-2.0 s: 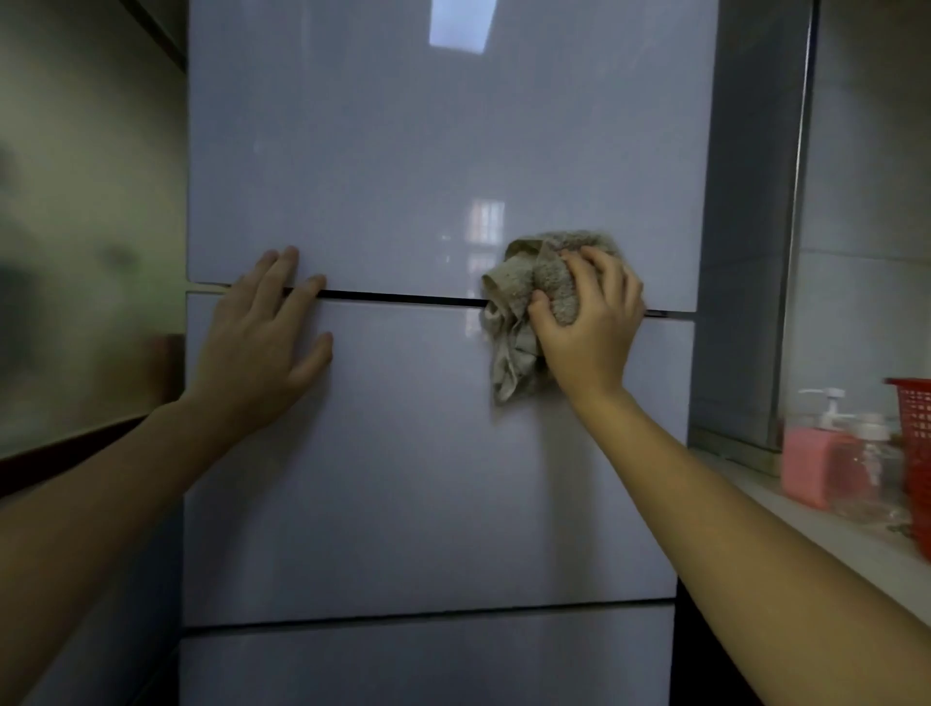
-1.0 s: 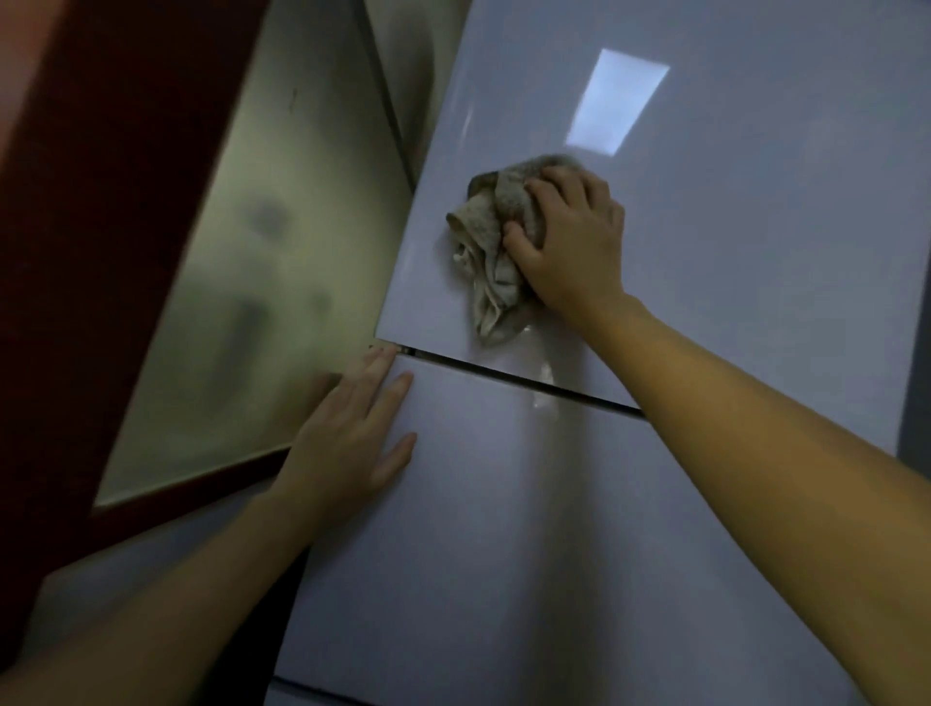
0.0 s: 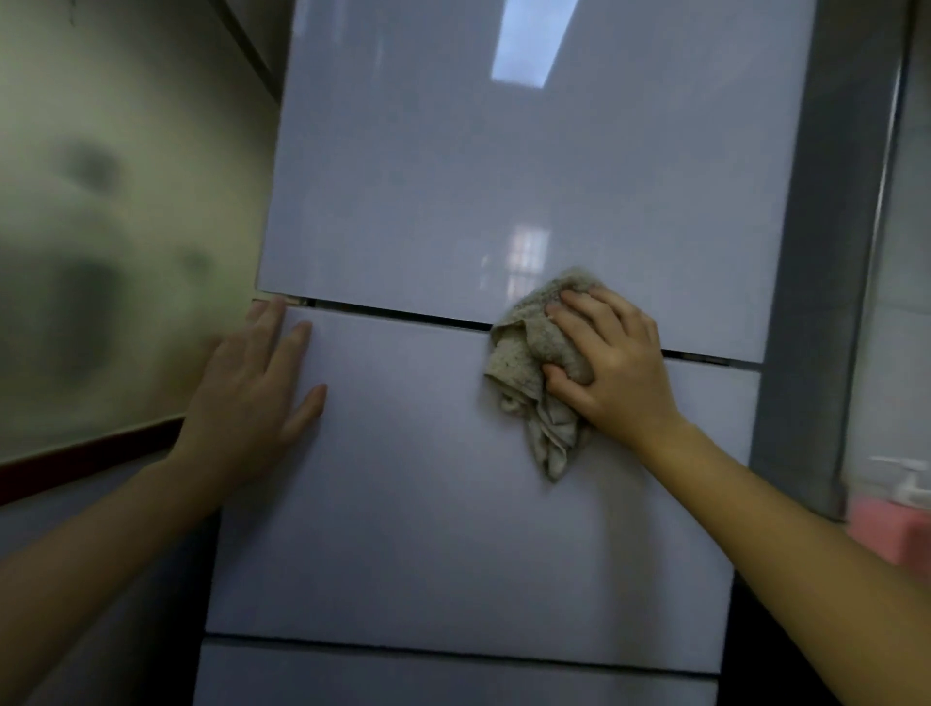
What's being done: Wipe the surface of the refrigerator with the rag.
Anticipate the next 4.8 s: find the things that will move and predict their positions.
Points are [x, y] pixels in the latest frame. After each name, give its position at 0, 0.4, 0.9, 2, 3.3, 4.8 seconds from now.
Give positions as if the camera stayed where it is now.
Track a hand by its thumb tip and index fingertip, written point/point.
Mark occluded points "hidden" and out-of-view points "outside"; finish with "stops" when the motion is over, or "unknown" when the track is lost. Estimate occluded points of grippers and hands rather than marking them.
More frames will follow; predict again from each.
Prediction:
gray rag: [544, 364] [679, 381] [594, 298] outside outside outside
left hand: [320, 383]/[295, 326] [384, 365]/[364, 309] [351, 310]/[331, 257] outside outside outside
right hand: [548, 360]/[558, 305] [687, 373]/[712, 326] [596, 289]/[621, 243] outside outside outside

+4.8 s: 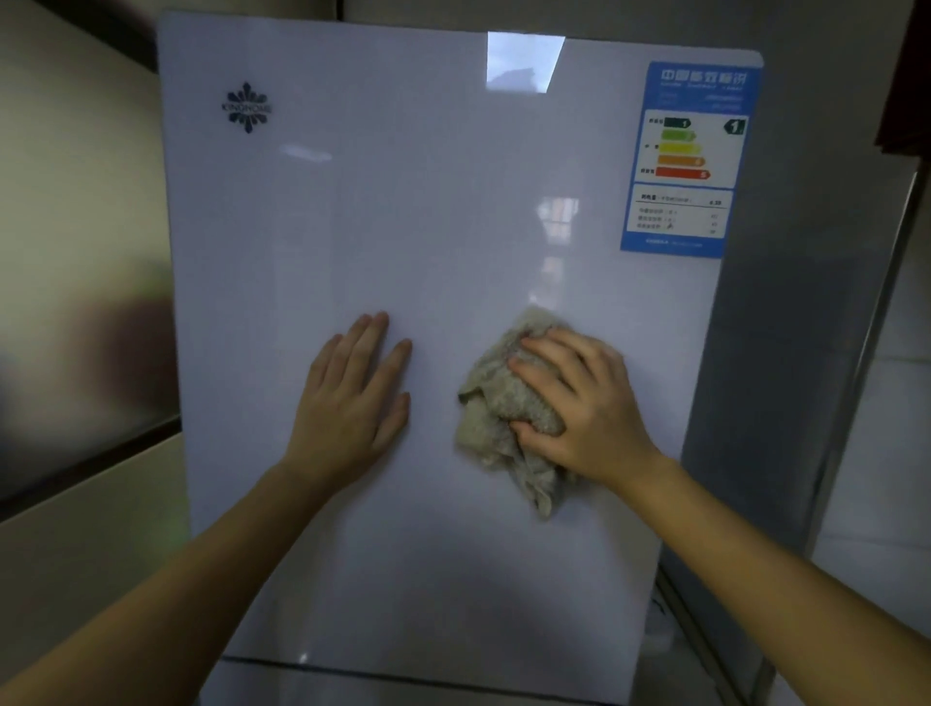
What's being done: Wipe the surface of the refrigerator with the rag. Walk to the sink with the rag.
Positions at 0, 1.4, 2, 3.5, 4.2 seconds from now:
gray rag: [516, 405] [434, 553] outside hidden hidden
left hand: [400, 385]/[394, 337] [316, 470]/[324, 431] outside unknown
right hand: [512, 409]/[521, 353] [443, 561]/[457, 508] outside unknown

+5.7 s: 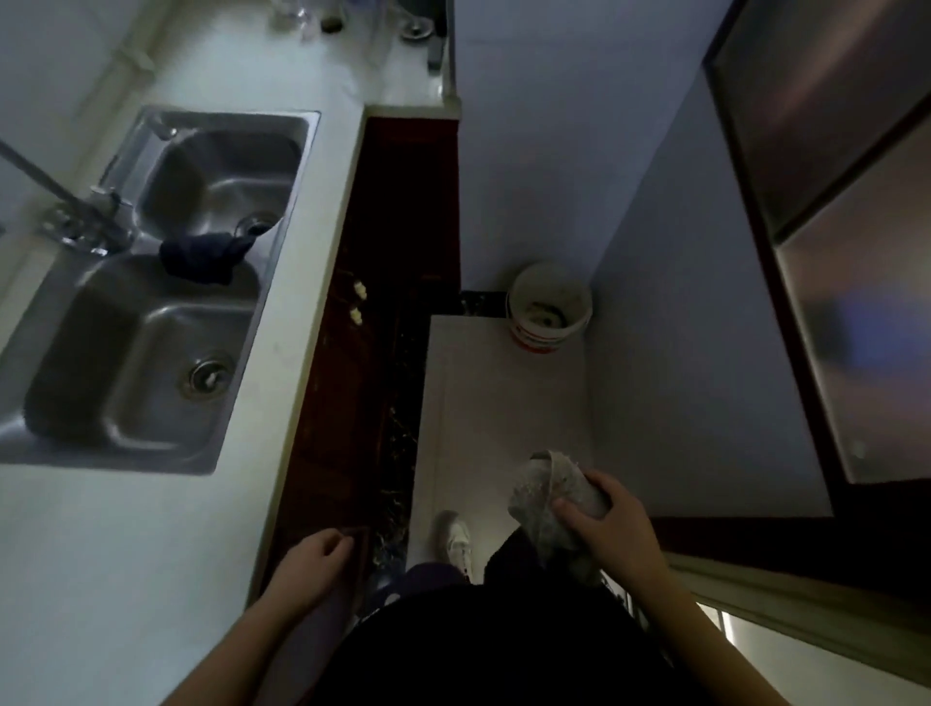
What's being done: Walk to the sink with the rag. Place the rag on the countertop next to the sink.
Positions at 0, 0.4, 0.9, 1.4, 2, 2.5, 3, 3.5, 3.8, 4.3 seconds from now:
gray rag: [556, 507] [551, 352] [482, 197] [440, 117] [306, 62] [277, 47] [285, 61] [295, 51] [294, 47] [296, 34]
left hand: [350, 542]/[345, 563] [380, 371]/[381, 385] [354, 288]/[357, 302] [345, 156]/[347, 167] [268, 175]/[279, 178] [250, 160]/[262, 163] [254, 150]/[262, 152] [254, 154]/[262, 156] [255, 154]/[265, 158] [273, 164]/[282, 166]
right hand: [552, 505]/[571, 477] [557, 353]/[572, 339] [482, 198]/[485, 190] [445, 121]/[449, 110] [304, 61]/[304, 56] [280, 48]/[277, 37] [301, 72]/[290, 51] [315, 51]/[303, 39] [315, 43]/[304, 33] [314, 36]/[315, 41]

